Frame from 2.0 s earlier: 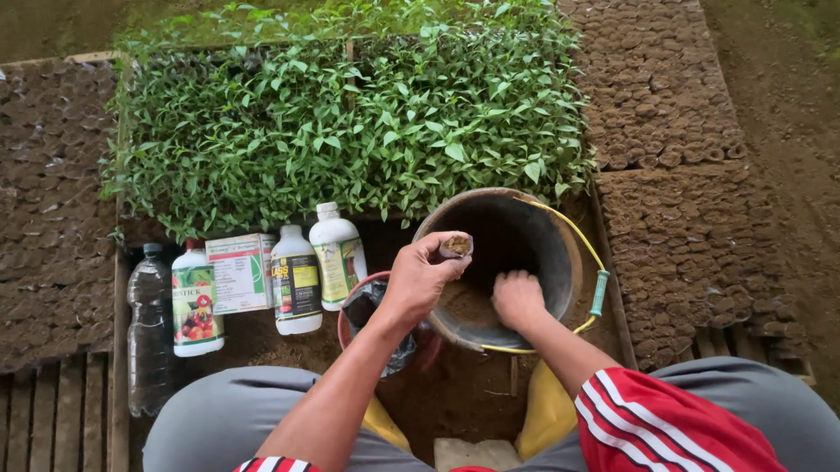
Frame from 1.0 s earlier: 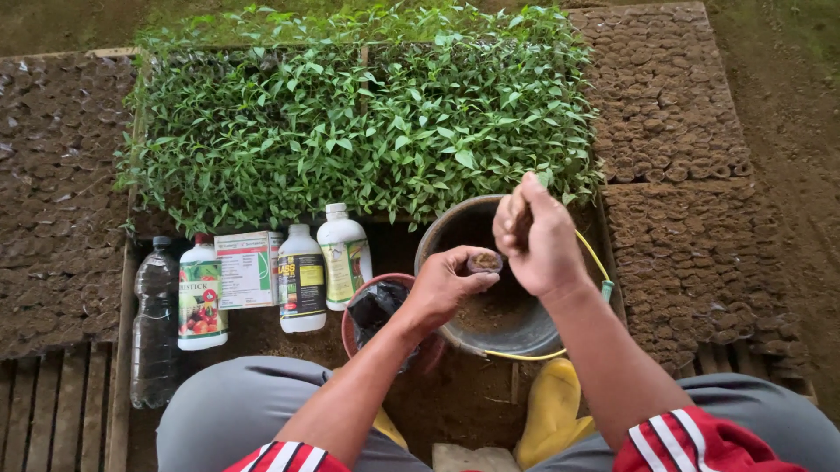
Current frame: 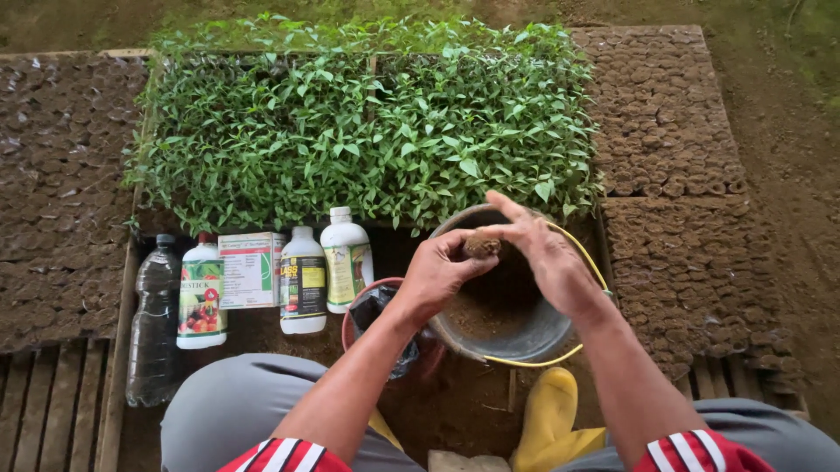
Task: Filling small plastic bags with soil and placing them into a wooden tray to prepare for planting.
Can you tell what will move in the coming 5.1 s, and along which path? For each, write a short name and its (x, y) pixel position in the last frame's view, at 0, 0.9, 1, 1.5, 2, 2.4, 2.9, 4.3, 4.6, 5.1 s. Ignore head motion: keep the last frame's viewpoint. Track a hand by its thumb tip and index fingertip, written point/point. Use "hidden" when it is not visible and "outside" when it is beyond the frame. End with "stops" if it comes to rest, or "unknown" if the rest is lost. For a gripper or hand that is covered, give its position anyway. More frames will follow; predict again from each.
small clear plastic seedling bag: (482, 248) (479, 249) (479, 252) (483, 254) (480, 257) (487, 256) outside (708, 372) (697, 361) (702, 354)
left hand: (503, 262)/(496, 236) (499, 266)/(497, 240) (500, 270)/(496, 241) (502, 268)/(491, 221) (496, 284)/(476, 217) (483, 288)/(475, 221) (465, 291)/(459, 243) (478, 295)/(471, 262) stops
right hand: (535, 218)/(477, 226) (525, 226)/(474, 246) (537, 222)/(478, 245) (516, 255)/(505, 217) (489, 281)/(490, 249) (491, 273)/(499, 246) outside (708, 369)/(713, 380) (694, 363)/(698, 370) (702, 367)/(700, 377)

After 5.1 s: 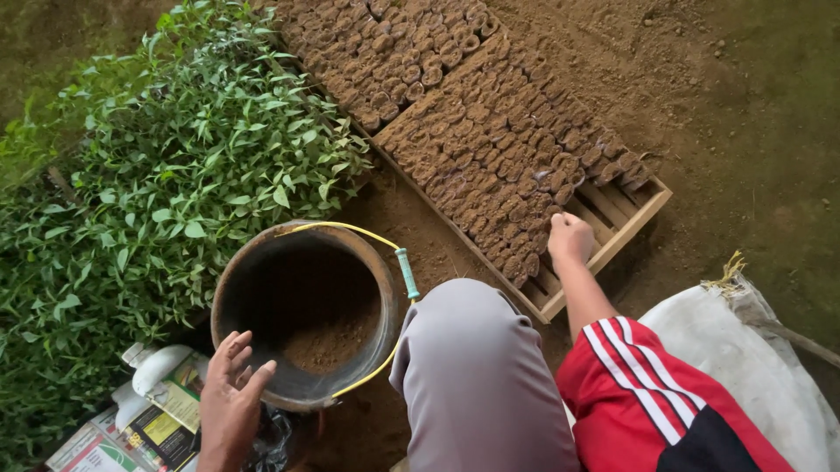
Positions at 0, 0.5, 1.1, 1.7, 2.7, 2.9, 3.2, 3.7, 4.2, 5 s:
black plastic bag: (273, 439) (273, 439) (273, 439) (273, 439) (273, 439) (273, 439) (273, 439) (263, 426) (251, 437) (262, 425)
left hand: (270, 364)/(249, 332) (269, 362)/(244, 331) (274, 361)/(251, 330) (278, 364)/(255, 331) (239, 385)/(258, 375) (199, 372)/(202, 418) (179, 414)/(184, 402) (245, 443)/(251, 418) (227, 409)/(235, 413) (273, 440)/(284, 435)
right hand: (561, 223)/(562, 235) (563, 219)/(562, 218) (571, 229)/(569, 235) (547, 221)/(548, 223) (567, 220)/(590, 193) (552, 161)/(548, 132) (318, 193)/(302, 166) (280, 343)/(274, 313) (299, 324)/(295, 296) (305, 323)/(303, 294)

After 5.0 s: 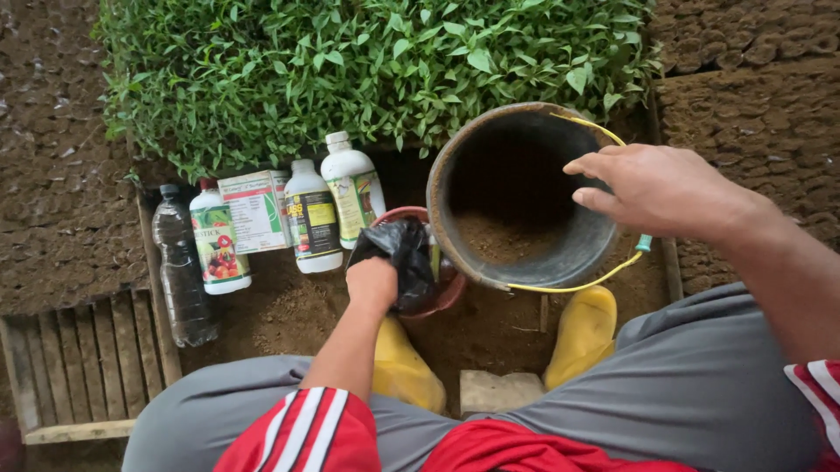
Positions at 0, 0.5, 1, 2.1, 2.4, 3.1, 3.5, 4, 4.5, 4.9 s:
small clear plastic seedling bag: hidden hidden (503, 207) (528, 176) (528, 168) (534, 166) (536, 164) (542, 159) stops
left hand: (383, 281)/(390, 283) (377, 258)/(371, 265) (505, 215)/(500, 211) (509, 186)/(509, 182) (516, 180)/(515, 181) (509, 188)/(510, 184) (518, 178)/(521, 170) (493, 161)/(526, 177) (507, 181)/(535, 163) (493, 182)/(509, 164)
right hand: (579, 197)/(569, 172) (580, 195)/(570, 168) (543, 204)/(527, 179) (545, 182)/(535, 175) (547, 166)/(539, 157) (556, 160)/(556, 163) (557, 156)/(553, 159) (564, 150)/(555, 152) stops

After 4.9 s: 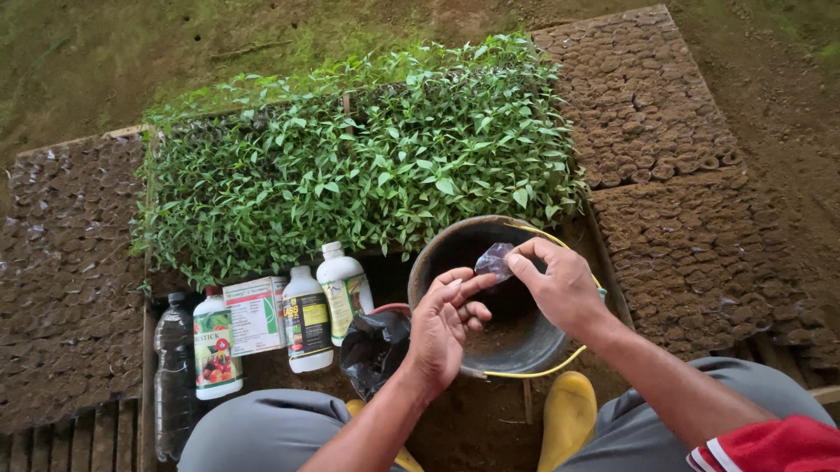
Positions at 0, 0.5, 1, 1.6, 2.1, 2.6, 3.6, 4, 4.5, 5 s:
small clear plastic seedling bag: (495, 262) (500, 266) (496, 263) (495, 263) (490, 265) (489, 266) (491, 263) (492, 261) (468, 250) (439, 265)
left hand: (458, 286)/(471, 271) (478, 304)/(503, 279) (468, 301)/(463, 264) (482, 304)/(488, 279) (484, 302)/(475, 255) (487, 310)/(500, 273) (478, 304)/(487, 267) (479, 296)/(481, 255) (460, 290)/(459, 248) (433, 309)/(447, 267)
right hand: (511, 256)/(507, 258) (511, 259)/(506, 271) (511, 257)/(510, 268) (510, 257)/(504, 259) (507, 260)/(502, 262) (506, 265)/(500, 268) (507, 262)/(502, 270) (504, 260)/(497, 264) (492, 266)/(484, 258) (444, 323)/(446, 308)

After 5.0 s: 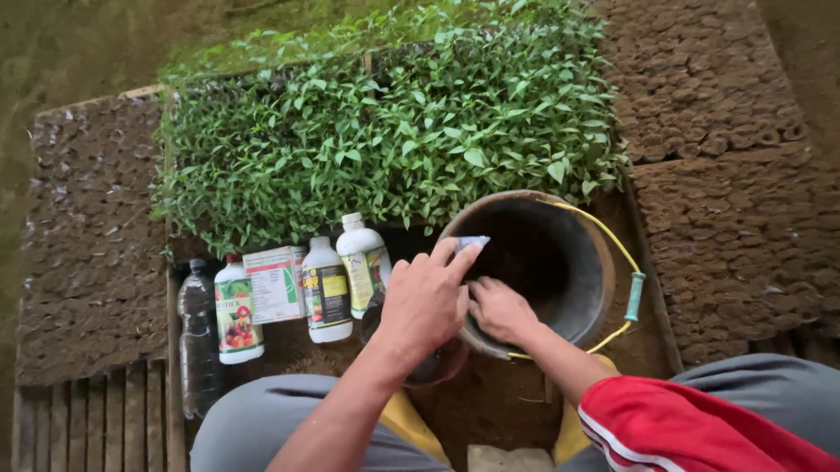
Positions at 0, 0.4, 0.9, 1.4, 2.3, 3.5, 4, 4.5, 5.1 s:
small clear plastic seedling bag: (470, 245) (479, 264) (495, 274) (500, 270) (492, 269) (498, 257) (519, 243) (531, 245) (512, 247)
left hand: (463, 291)/(478, 248) (466, 299)/(483, 268) (477, 302)/(498, 281) (488, 301)/(502, 290) (478, 295)/(500, 274) (479, 293)/(500, 272) (471, 263)/(489, 219) (548, 277)/(544, 245) (524, 264)/(530, 243)
right hand: (468, 302)/(470, 287) (475, 307)/(483, 314) (538, 198)/(529, 225) (534, 202)/(529, 240) (496, 312)/(515, 311) (516, 268)/(493, 232) (509, 256)/(500, 239) (524, 259)/(516, 242) (550, 273)/(513, 239)

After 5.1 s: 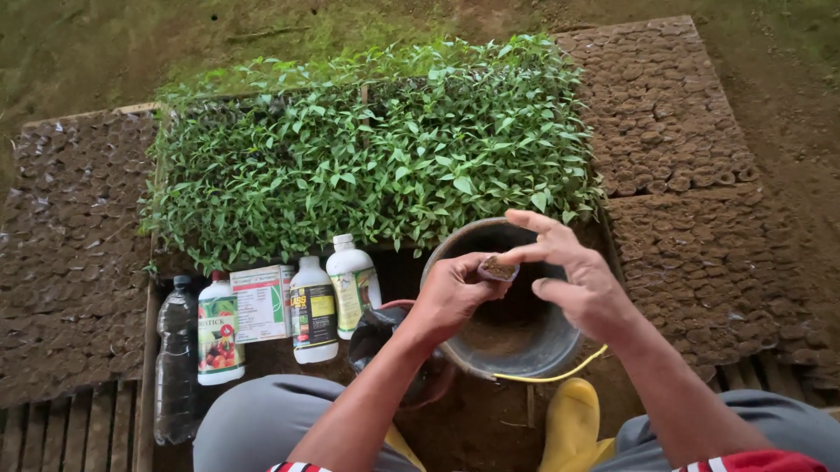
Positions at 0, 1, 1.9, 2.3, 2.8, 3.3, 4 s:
small clear plastic seedling bag: (497, 269) (492, 283) (509, 293) (509, 293) (493, 278) (495, 279) (493, 287)
left hand: (509, 284)/(514, 265) (507, 298)/(508, 270) (525, 316)/(526, 289) (525, 313)/(524, 302) (510, 291)/(512, 262) (508, 299)/(512, 269) (498, 311)/(490, 243)
right hand: (534, 292)/(500, 260) (462, 340)/(467, 336) (547, 207)/(539, 254) (531, 220)/(530, 271) (538, 246)/(490, 240) (544, 247)/(492, 227) (494, 309)/(496, 272)

